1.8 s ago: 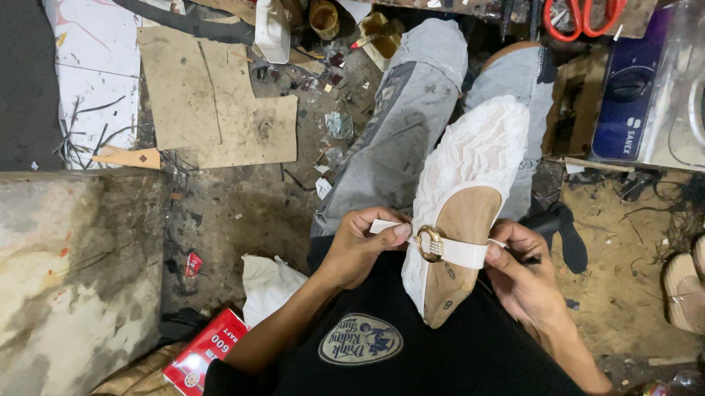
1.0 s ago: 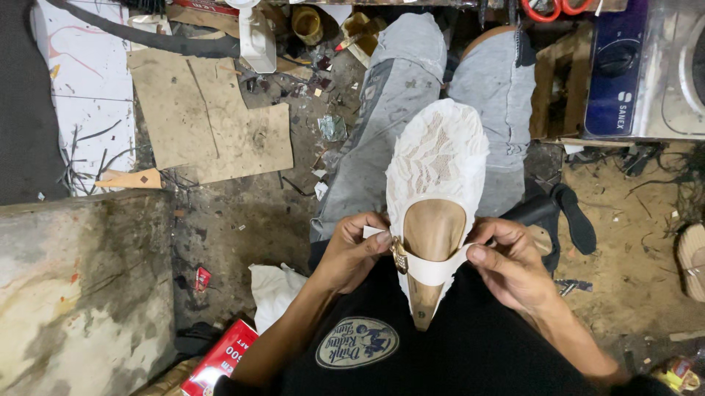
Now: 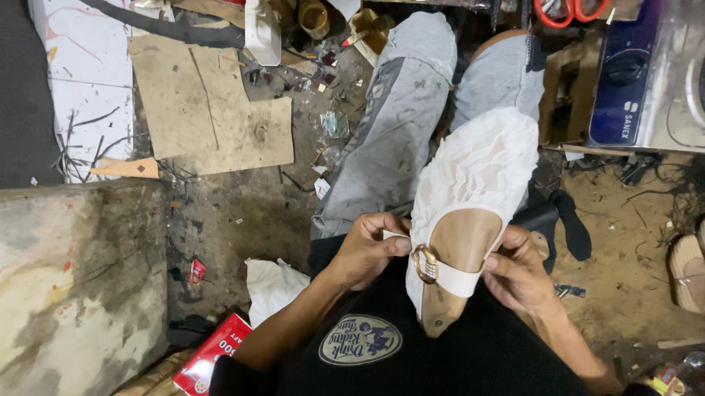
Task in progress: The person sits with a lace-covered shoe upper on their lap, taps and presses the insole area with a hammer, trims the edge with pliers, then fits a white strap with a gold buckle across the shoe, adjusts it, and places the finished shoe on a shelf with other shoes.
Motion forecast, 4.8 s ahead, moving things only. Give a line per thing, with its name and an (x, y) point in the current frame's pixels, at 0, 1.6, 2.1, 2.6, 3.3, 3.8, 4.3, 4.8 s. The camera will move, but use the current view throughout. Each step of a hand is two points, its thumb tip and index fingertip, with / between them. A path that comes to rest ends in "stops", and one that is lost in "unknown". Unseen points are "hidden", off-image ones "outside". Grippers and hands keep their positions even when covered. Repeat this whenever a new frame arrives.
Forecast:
white lace shoe on a last: (468, 215) (427, 256) (428, 257) (441, 245) (450, 235) (453, 224) (470, 95) (480, 103)
white strap with gold buckle: (436, 270) (405, 315) (404, 312) (411, 304) (417, 295) (422, 281) (459, 103) (449, 129)
left hand: (406, 243)/(400, 241) (395, 248)/(423, 221) (400, 249)/(423, 221) (399, 242)/(426, 214) (400, 237)/(432, 208) (399, 229)/(431, 213) (458, 66)/(451, 55) (448, 114)/(450, 27)

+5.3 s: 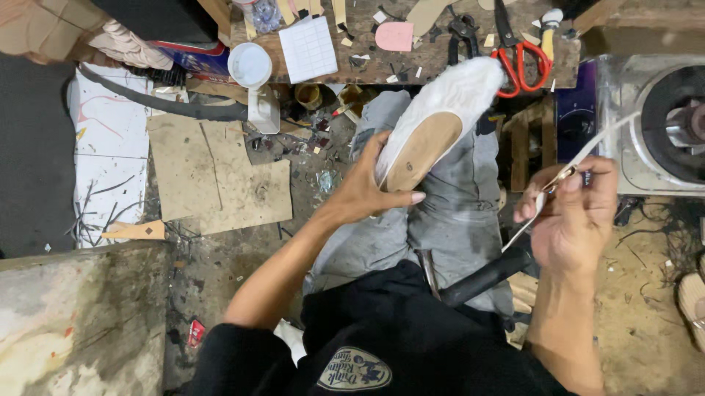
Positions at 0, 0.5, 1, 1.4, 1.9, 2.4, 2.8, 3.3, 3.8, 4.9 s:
white lace shoe on a last: (433, 126) (387, 229) (392, 232) (392, 232) (411, 237) (422, 249) (416, 246) (419, 246) (420, 250) (385, 275)
white strap with gold buckle: (562, 177) (417, 211) (390, 240) (381, 261) (404, 276) (408, 295) (404, 291) (408, 287) (407, 295) (378, 337)
left hand: (417, 204)/(396, 134) (416, 280)/(372, 237) (345, 243)/(351, 244) (339, 261)/(343, 266) (372, 266)/(374, 269) (374, 277)/(378, 276) (372, 274)/(377, 271) (374, 272)/(379, 271) (374, 277)/(377, 277) (377, 285)/(388, 272)
right hand: (564, 178)/(565, 176) (429, 214)/(420, 198) (429, 245)/(418, 231) (446, 254)/(445, 259) (436, 267)/(441, 266) (449, 283)/(456, 282) (445, 285)/(454, 287) (444, 281)/(450, 278) (446, 287)/(453, 285) (434, 299)/(438, 294)

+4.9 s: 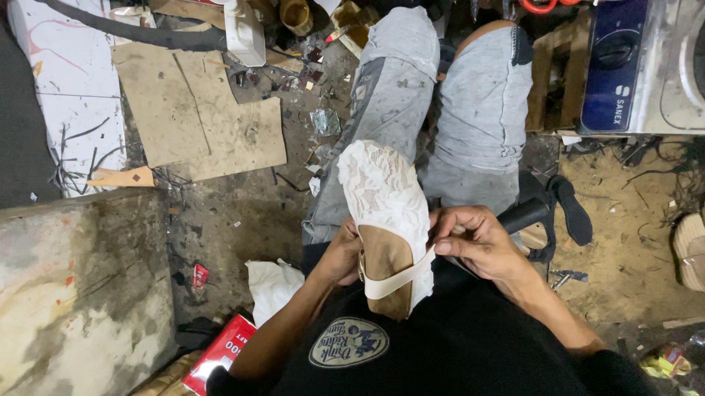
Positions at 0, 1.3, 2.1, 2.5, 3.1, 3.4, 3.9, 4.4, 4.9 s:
white lace shoe on a last: (388, 225) (490, 54) (483, 44) (467, 45) (467, 44) (464, 57) stops
white strap with gold buckle: (380, 286) (456, 101) (442, 64) (439, 55) (441, 56) (444, 62) (434, 71) stops
left hand: (378, 234)/(390, 221) (415, 85)/(412, 74) (433, 75)/(438, 50) (420, 80)/(431, 26) (435, 85)/(429, 31) (436, 99)/(436, 46) (430, 104)/(433, 34) stops
right hand: (439, 249)/(443, 244) (547, 125)/(546, 117) (436, 80)/(456, 21) (444, 89)/(442, 71) (446, 78)/(445, 57) (457, 71)/(451, 51) (451, 74)/(443, 58) (446, 89)/(444, 76) (443, 93)/(440, 76)

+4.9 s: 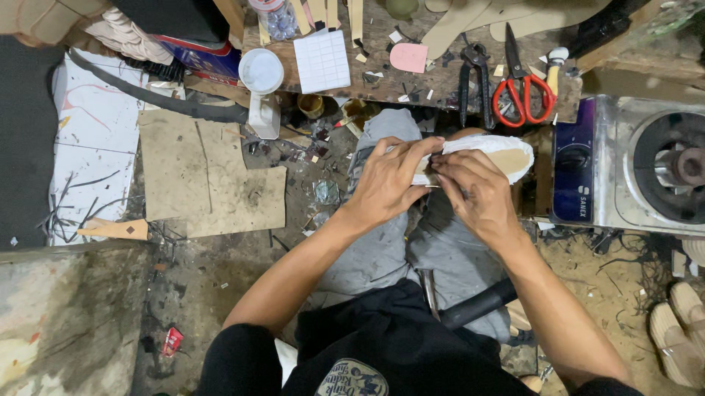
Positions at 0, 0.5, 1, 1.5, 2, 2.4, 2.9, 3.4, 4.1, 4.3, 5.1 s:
red-handled scissors: (519, 84) (519, 84) (527, 76) (530, 213) (504, 192) (499, 190) (501, 190) (512, 191) (508, 76) (519, 78) (519, 78)
right hand: (441, 181)/(439, 167) (472, 146)/(471, 131) (517, 94)/(533, 68) (517, 225)/(525, 214) (489, 206)/(511, 200) (480, 204)/(516, 203) (486, 202)/(503, 208) (499, 207)/(512, 184) (506, 88)/(513, 75) (456, 169)/(445, 155) (443, 171)/(448, 163)

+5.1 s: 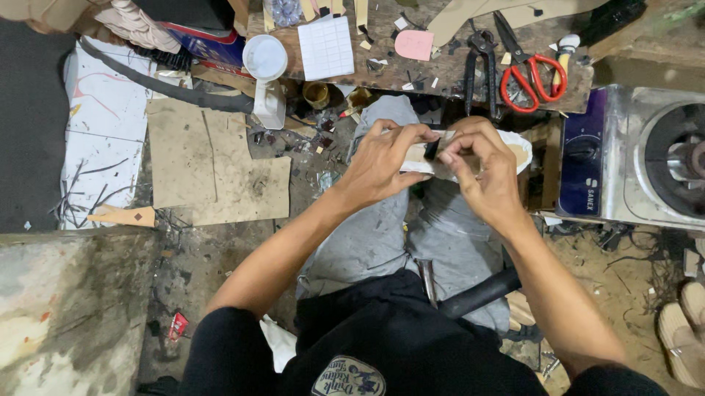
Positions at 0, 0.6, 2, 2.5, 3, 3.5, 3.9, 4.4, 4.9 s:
white lace shoe on a last: (454, 154) (456, 148) (454, 149) (462, 151) (460, 146) (457, 148) (455, 150) (455, 158) (440, 123)
black-handled cobbler's hammer: (469, 300) (469, 300) (469, 300) (468, 253) (501, 222) (472, 189) (474, 192) (466, 270) (470, 316)
left hand: (426, 177)/(428, 132) (428, 174)/(427, 130) (427, 177)/(428, 137) (432, 173)/(428, 126) (433, 171)/(426, 119) (406, 127)/(405, 118) (399, 121)/(399, 127) (432, 175)/(448, 132) (402, 134)/(458, 130)
right hand: (444, 159)/(450, 151) (435, 168)/(441, 161) (440, 177)/(457, 142) (476, 275)/(484, 249) (460, 217)/(464, 214) (458, 209)/(472, 195) (454, 212)/(462, 204) (474, 274)/(477, 259) (466, 255)/(504, 207)

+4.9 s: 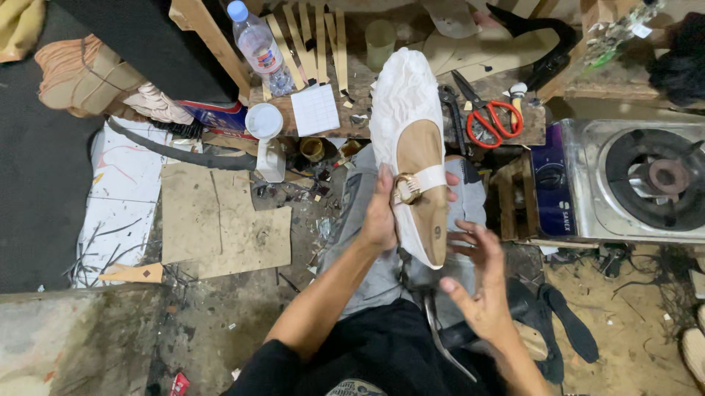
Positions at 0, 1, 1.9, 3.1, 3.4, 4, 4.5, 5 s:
white lace shoe on a last: (411, 160) (430, 195) (404, 209) (445, 185) (441, 181) (437, 181) (444, 199) (436, 190)
white strap with gold buckle: (416, 185) (442, 180) (412, 204) (437, 211) (434, 212) (434, 204) (465, 195) (441, 214)
left hand: (379, 171)/(429, 166) (345, 176)/(351, 152) (321, 167)/(358, 147) (436, 227)/(424, 205) (438, 225)/(429, 201) (420, 221)/(418, 194) (417, 226)/(419, 209) (445, 237)/(427, 192)
right hand: (448, 275)/(476, 227) (525, 204)/(486, 187) (482, 245)/(450, 213) (429, 268)/(441, 228) (430, 271)/(442, 226) (438, 262)/(441, 218) (502, 233)/(431, 223) (458, 271)/(441, 236)

